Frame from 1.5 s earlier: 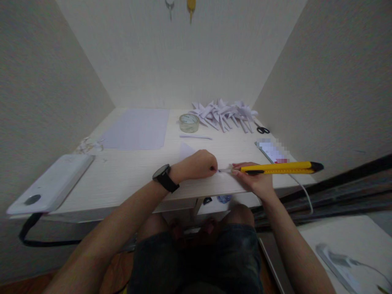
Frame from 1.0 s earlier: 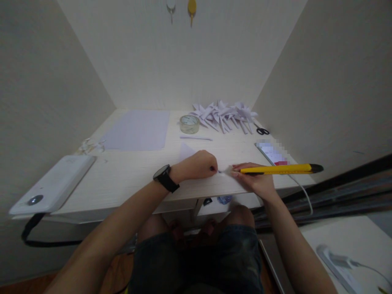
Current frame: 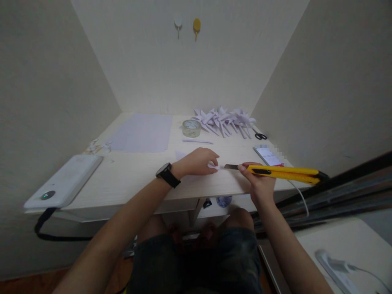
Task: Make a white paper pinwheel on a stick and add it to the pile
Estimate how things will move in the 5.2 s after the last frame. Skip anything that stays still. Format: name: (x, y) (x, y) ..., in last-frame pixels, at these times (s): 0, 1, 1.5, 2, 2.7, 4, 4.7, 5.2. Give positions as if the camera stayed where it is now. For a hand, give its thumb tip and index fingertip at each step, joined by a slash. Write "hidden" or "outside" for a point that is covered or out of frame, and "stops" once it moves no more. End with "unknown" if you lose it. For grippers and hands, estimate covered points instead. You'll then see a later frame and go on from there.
yellow utility knife: (276, 171) (232, 180) (224, 151) (226, 150) (232, 158) stops
creased white paper square: (190, 158) (196, 172) (189, 170) stops
left hand: (215, 169)/(217, 168) (213, 161)/(213, 163) (215, 179)/(220, 170) (219, 181)/(221, 167) (218, 183)/(210, 165) (113, 132)/(115, 133) (198, 147)/(193, 144) (201, 143)/(195, 151)
right hand: (240, 167)/(244, 165) (245, 195)/(242, 182) (229, 157)/(232, 156) (228, 156)/(232, 152) (218, 185)/(213, 170) (219, 186)/(216, 169) (198, 150)/(196, 151) (201, 149)/(199, 150)

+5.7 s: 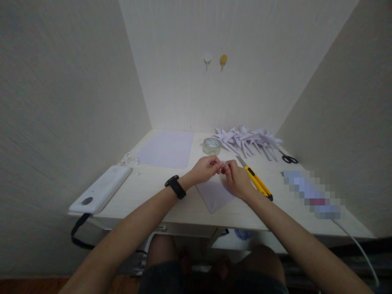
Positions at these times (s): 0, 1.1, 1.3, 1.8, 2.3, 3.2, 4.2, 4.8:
creased white paper square: (216, 194) (216, 194) (216, 194) (216, 194) (217, 191) (227, 196) (231, 203) (219, 173)
small white pin: (221, 167) (225, 166) (224, 167) (226, 165) (230, 165) (240, 173) (252, 175) hidden
left hand: (224, 164)/(219, 169) (225, 164)/(221, 171) (224, 166)/(221, 173) (224, 166)/(219, 170) (218, 211)/(221, 196) (227, 178)/(223, 169) (223, 196)/(227, 170) (219, 164)/(221, 162)
right hand: (225, 166)/(223, 168) (227, 165)/(225, 168) (226, 166)/(226, 172) (228, 163)/(227, 170) (232, 162)/(231, 168) (249, 179)/(238, 172) (257, 172)/(250, 180) (230, 169)/(231, 174)

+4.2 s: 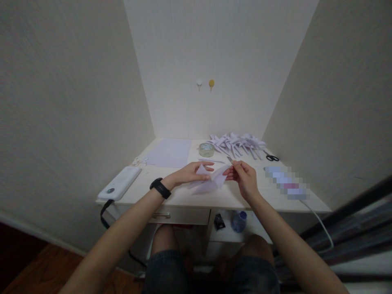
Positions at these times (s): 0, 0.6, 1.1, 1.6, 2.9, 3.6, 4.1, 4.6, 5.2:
creased white paper square: (211, 178) (209, 166) (205, 165) (209, 163) (209, 166) stops
left hand: (211, 180)/(215, 164) (210, 161)/(212, 160) (208, 162)/(208, 156) (208, 161)/(209, 155) (209, 162)/(210, 159) stops
right hand: (233, 161)/(231, 169) (219, 164)/(220, 169) (211, 170)/(208, 167) (216, 165)/(213, 166) (216, 168)/(213, 169) (216, 168)/(215, 171) stops

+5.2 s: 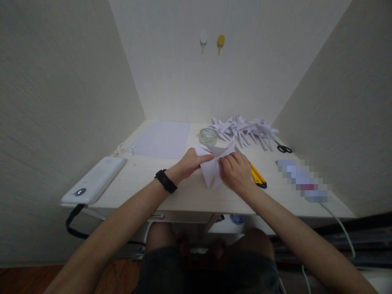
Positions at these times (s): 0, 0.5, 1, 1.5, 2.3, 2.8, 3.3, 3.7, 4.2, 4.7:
creased white paper square: (216, 161) (216, 160) (216, 160) (216, 161) (217, 160) (218, 161) (218, 160) (217, 158) (216, 156) (214, 152)
small white pin: hidden hidden hidden hidden hidden hidden hidden hidden (222, 156) (238, 148)
left hand: (216, 158)/(215, 153) (217, 158)/(217, 155) (217, 159)/(218, 152) (218, 159)/(218, 154) (219, 160)/(223, 148) (218, 164)/(220, 159) (219, 162)/(220, 155) (217, 160)/(218, 152) (215, 155)/(214, 150) (210, 151)/(209, 144)
right hand: (222, 161)/(222, 165) (219, 160)/(223, 166) (219, 160)/(224, 166) (219, 160)/(225, 166) (220, 160)/(228, 167) (219, 160)/(227, 167) (219, 160)/(228, 167) (219, 160)/(227, 166) (225, 157)/(226, 161) (243, 148)/(242, 147)

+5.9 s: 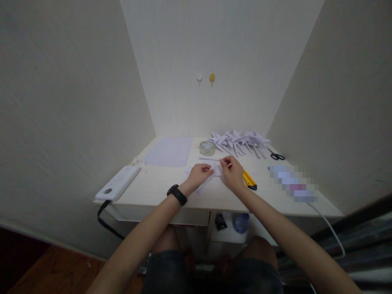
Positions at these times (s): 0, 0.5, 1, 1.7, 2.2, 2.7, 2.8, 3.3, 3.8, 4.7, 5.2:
creased white paper square: (212, 171) (210, 174) (210, 175) (209, 177) (206, 183) (207, 183) (207, 181) (209, 181) (210, 181) (213, 186) (212, 191)
small white pin: (222, 162) (217, 164) (220, 162) (239, 156) (229, 182) (236, 182) (236, 182) (231, 185) (231, 183) (226, 185) (221, 184)
left hand: (214, 171)/(214, 171) (213, 167)/(214, 166) (214, 168)/(212, 165) (199, 199)/(212, 194) (219, 212)/(219, 201) (219, 203)/(216, 199) (216, 200)/(215, 197) (216, 199)/(217, 196) (222, 200)/(220, 196) (219, 186)/(220, 187) (217, 186)/(220, 186)
right hand: (222, 160)/(222, 161) (218, 165)/(215, 165) (222, 162)/(220, 162) (238, 153)/(238, 155) (229, 180)/(230, 184) (233, 181)/(234, 183) (233, 181)/(234, 183) (231, 184)/(232, 186) (232, 183)/(233, 185) (229, 185)/(228, 186) (225, 186)/(221, 186)

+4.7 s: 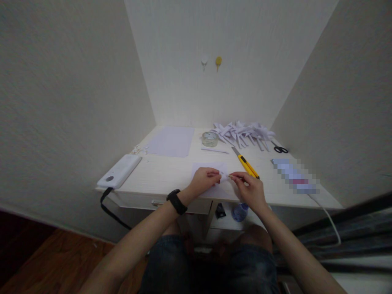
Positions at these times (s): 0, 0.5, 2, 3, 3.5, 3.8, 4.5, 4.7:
small white pin: (228, 176) (223, 175) (220, 173) stops
right hand: (232, 176)/(230, 177) (227, 177)/(223, 176) (223, 177)/(221, 174) (223, 177)/(220, 174) (227, 177)/(224, 174) (226, 178)/(223, 174) (222, 180)/(219, 176) (222, 180)/(218, 178)

